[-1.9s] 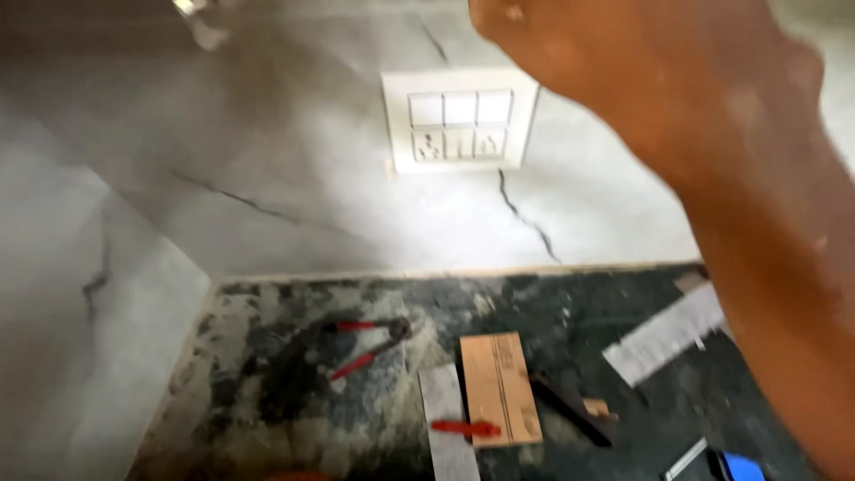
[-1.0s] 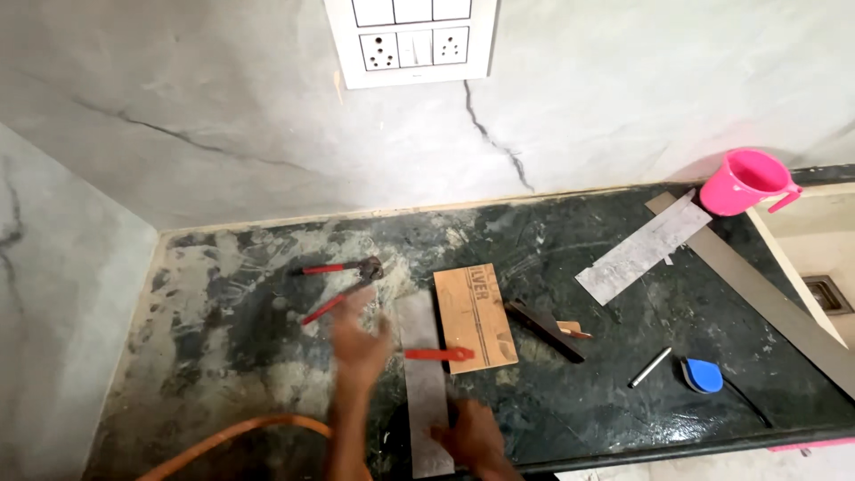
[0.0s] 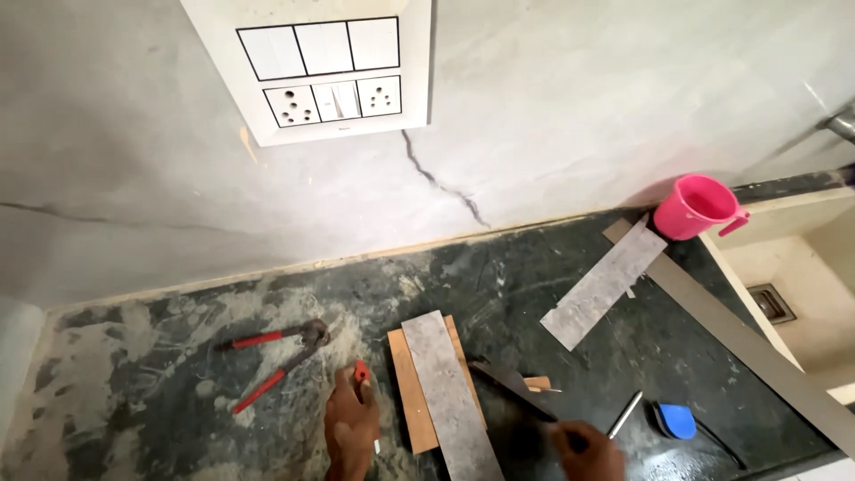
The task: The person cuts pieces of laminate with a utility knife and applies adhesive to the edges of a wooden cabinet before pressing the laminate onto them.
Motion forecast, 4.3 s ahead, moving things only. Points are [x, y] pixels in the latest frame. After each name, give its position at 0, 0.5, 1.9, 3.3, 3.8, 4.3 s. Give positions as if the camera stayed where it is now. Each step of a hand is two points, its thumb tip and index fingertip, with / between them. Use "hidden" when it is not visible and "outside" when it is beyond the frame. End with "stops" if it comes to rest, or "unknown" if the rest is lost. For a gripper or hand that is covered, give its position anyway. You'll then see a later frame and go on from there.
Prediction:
red utility knife: [366, 400] [347, 390] stops
grey laminate piece: [450, 401] [448, 398] [437, 400] [423, 406] [423, 406] [442, 397]
long chipped grey laminate strip: [604, 285] [600, 283] [467, 356] [411, 358] [386, 385] [384, 396]
left hand: [366, 381]/[352, 372] [416, 371]/[397, 350] [415, 402]/[396, 388] [405, 375]/[380, 362] [420, 376]/[388, 346] [412, 380]/[382, 348]
right hand: [554, 432]/[561, 427] [581, 335]/[603, 351] [511, 382]/[508, 384] [496, 399]/[498, 373] [454, 416]/[466, 389] [481, 423]/[488, 402]

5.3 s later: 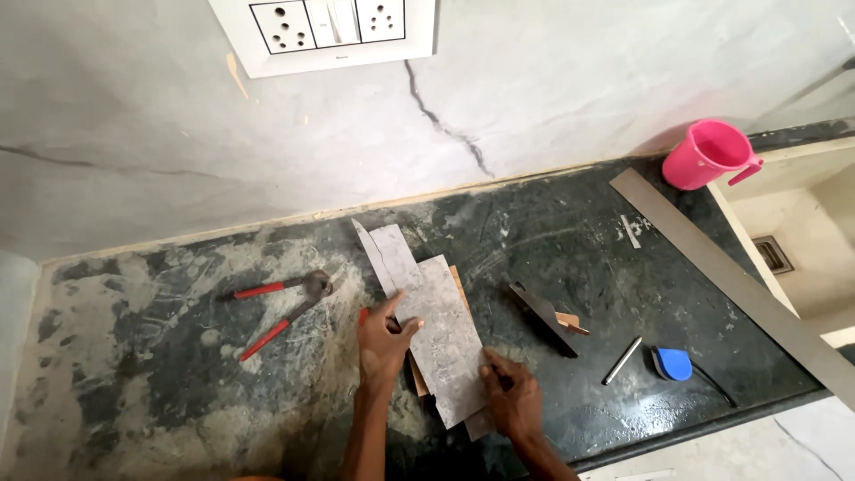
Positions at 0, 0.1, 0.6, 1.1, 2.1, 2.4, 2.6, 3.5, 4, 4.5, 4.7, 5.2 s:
long chipped grey laminate strip: [415, 325] [417, 326] [414, 324] [418, 325] [419, 323] [420, 322] [420, 321] [421, 325] [418, 322] [396, 335] [344, 291] [405, 314]
left hand: [422, 322]/[400, 290] [423, 324]/[401, 290] [428, 334]/[398, 291] [429, 333]/[397, 290] [431, 335]/[405, 289] [433, 334]/[403, 290] [432, 334]/[403, 289] [446, 365]/[428, 289] [417, 323]/[436, 285] [387, 318]/[398, 314] [361, 292]/[359, 292] [404, 308]/[398, 294]
right hand: [484, 371]/[490, 352] [483, 370]/[489, 352] [483, 376]/[486, 345] [458, 377]/[449, 342] [453, 378]/[448, 340] [453, 376]/[449, 339] [454, 375]/[450, 340] [455, 375]/[450, 342] [460, 376]/[451, 338] [477, 371]/[450, 337] [478, 365]/[459, 343] [477, 364]/[460, 341]

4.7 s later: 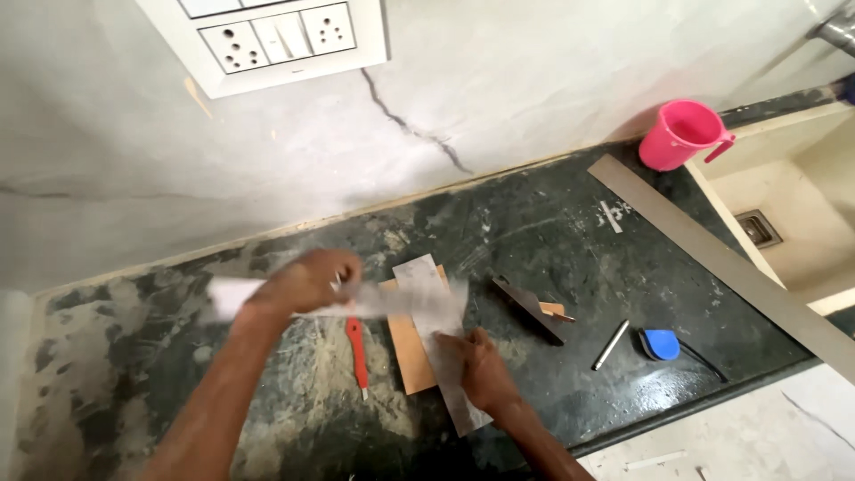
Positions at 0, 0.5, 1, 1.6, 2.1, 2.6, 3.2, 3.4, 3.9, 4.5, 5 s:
red utility knife: [358, 357] [358, 357] [358, 357] [358, 357] [358, 357] [358, 357] [358, 357] [358, 357] [414, 344] [462, 332] [400, 272]
grey laminate piece: [444, 346] [452, 339] [451, 335] [451, 330] [448, 328] [449, 324] [450, 350] stops
long chipped grey laminate strip: [334, 298] [399, 317] [408, 313] [408, 313] [409, 315] [406, 314] [406, 305] [404, 310] [408, 315] [401, 312] [398, 313]
left hand: [351, 298]/[348, 297] [396, 311]/[391, 298] [408, 304]/[393, 297] [409, 310]/[384, 312] [406, 308]/[390, 318] [433, 337]/[405, 280] [444, 357]/[408, 270] [444, 358]/[408, 268] [445, 361]/[408, 269] [442, 357]/[399, 267] [425, 338]/[410, 274]
right hand: [472, 362]/[452, 341] [470, 361]/[452, 339] [448, 375]/[456, 345] [445, 380]/[449, 340] [446, 378]/[448, 339] [445, 376]/[447, 339] [431, 423]/[418, 399] [385, 416]/[370, 390] [357, 437]/[346, 417] [474, 342]/[468, 349] [413, 280]/[422, 288]

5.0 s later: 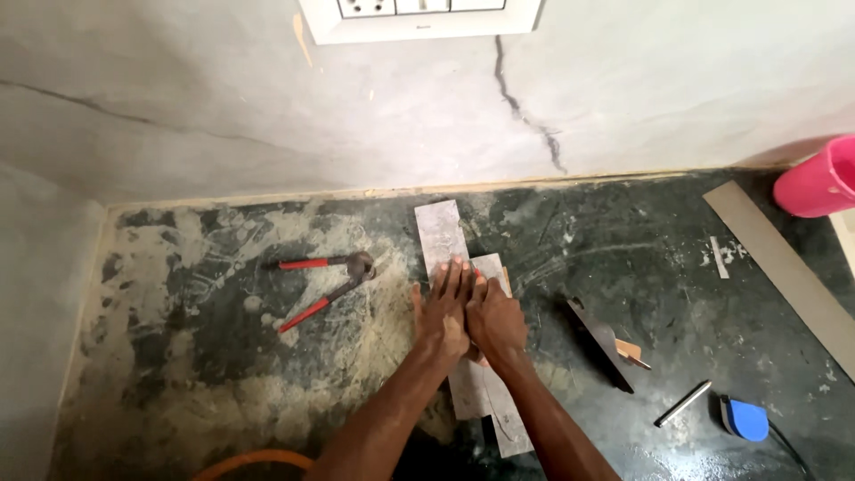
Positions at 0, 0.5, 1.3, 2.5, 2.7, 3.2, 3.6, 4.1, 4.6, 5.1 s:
red utility knife: [476, 281] [477, 273] [535, 409] [569, 395] [525, 350] [490, 299] [486, 290] [513, 408] [556, 356] [550, 390]
grey laminate piece: [502, 381] [502, 381] [502, 381] [502, 381] [502, 381] [502, 381] [502, 381] [502, 381] [502, 381] [497, 406]
long chipped grey laminate strip: [452, 310] [453, 308] [455, 307] [462, 321] [461, 322] [461, 325] [461, 323] [466, 313] [462, 324] [457, 324]
left hand: [475, 343]/[473, 272] [484, 365]/[476, 269] [498, 350]/[466, 264] [489, 383]/[476, 276] [479, 352]/[476, 275] [485, 369]/[478, 280] [485, 383]/[480, 281] [494, 381]/[475, 275] [494, 383]/[474, 275] [478, 345]/[471, 274]
right hand: [478, 282]/[484, 291] [475, 285]/[483, 292] [528, 393]/[540, 404] [549, 383]/[556, 398] [524, 342]/[522, 348] [486, 311]/[490, 288] [490, 317]/[492, 293] [521, 435]/[525, 420] [538, 354]/[557, 345] [482, 328]/[513, 311]

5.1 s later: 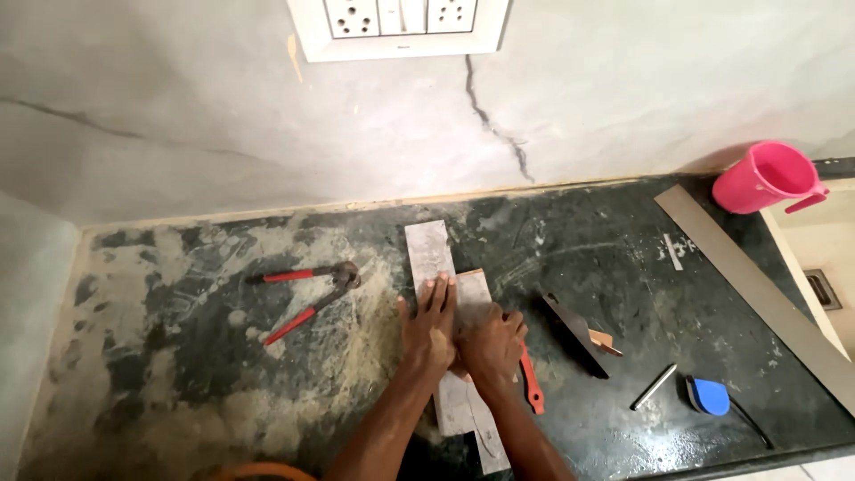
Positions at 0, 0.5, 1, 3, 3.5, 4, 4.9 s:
grey laminate piece: [484, 394] [483, 387] [482, 384] hidden [470, 397] [467, 380] [477, 385]
long chipped grey laminate strip: [440, 327] [442, 331] [443, 331] hidden [420, 354] [421, 342] [433, 342]
left hand: [461, 346]/[450, 278] [469, 372]/[455, 279] [471, 381]/[455, 288] unknown
right hand: [464, 328]/[492, 310] [461, 327]/[492, 318] [462, 327]/[495, 310] [511, 413]/[504, 411] [437, 332]/[470, 322] [440, 316]/[467, 319] [452, 306]/[470, 314]

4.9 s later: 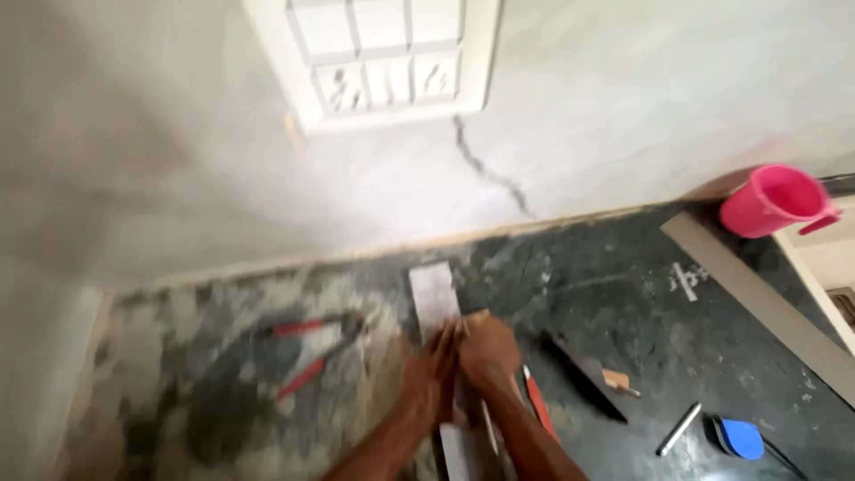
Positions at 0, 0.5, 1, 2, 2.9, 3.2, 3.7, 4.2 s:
red utility knife: [537, 401] [537, 401] [537, 401] hidden [525, 392] [524, 387] [537, 415] [576, 434]
grey laminate piece: [492, 414] [524, 409] [563, 414] [506, 404] [490, 379] [494, 387] [503, 383] [503, 377]
long chipped grey laminate strip: [445, 370] [445, 382] [447, 367] [447, 367] [434, 373] [398, 384] [406, 373] [406, 373]
small brown printed board: [502, 407] [502, 407] [502, 407] [502, 407] [502, 407] [502, 407] [481, 399] [480, 373]
left hand: [464, 436]/[453, 333] [475, 438]/[453, 327] [544, 417]/[527, 409] [457, 437]/[439, 429] [477, 394]/[452, 359] [458, 382]/[430, 354] [509, 405]/[488, 344] [513, 409]/[482, 340]
right hand: [463, 331]/[482, 339] [540, 353]/[547, 335] [622, 361]/[630, 336] [466, 423]/[472, 407] [524, 411]/[533, 398] [511, 417]/[523, 388] [541, 413]/[553, 386] [574, 390]/[602, 356]

